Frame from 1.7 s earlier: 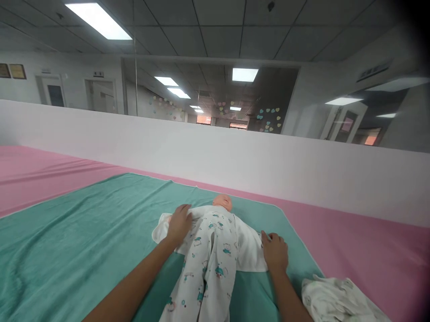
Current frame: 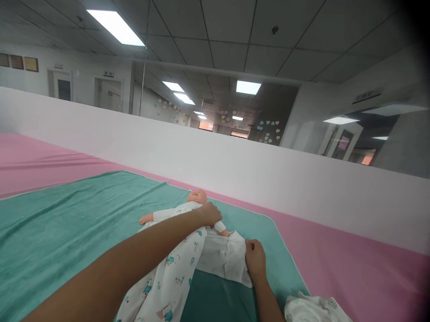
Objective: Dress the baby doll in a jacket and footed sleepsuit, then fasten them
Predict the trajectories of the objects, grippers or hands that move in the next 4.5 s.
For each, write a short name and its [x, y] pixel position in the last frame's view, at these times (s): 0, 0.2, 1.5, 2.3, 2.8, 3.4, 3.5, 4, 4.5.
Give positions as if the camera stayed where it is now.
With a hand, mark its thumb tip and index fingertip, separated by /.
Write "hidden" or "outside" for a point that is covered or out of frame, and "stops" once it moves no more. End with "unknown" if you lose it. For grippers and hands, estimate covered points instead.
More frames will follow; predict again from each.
baby doll: [188, 215] [181, 212] [194, 228] stops
white baby jacket: [225, 256] [221, 252] [217, 257] stops
white baby pants with teal print: [168, 279] [168, 279] [156, 284] [143, 300] outside outside outside outside hidden
left hand: [213, 230]/[215, 226] [209, 220]/[210, 213] [178, 229]/[178, 221] [153, 266]/[154, 253] outside/[153, 278] outside outside outside unknown
right hand: [246, 240]/[247, 247] [249, 239]/[250, 249] [198, 243]/[206, 232] [188, 272]/[186, 275] outside/[177, 302] outside/[177, 308] outside/[170, 318] outside unknown

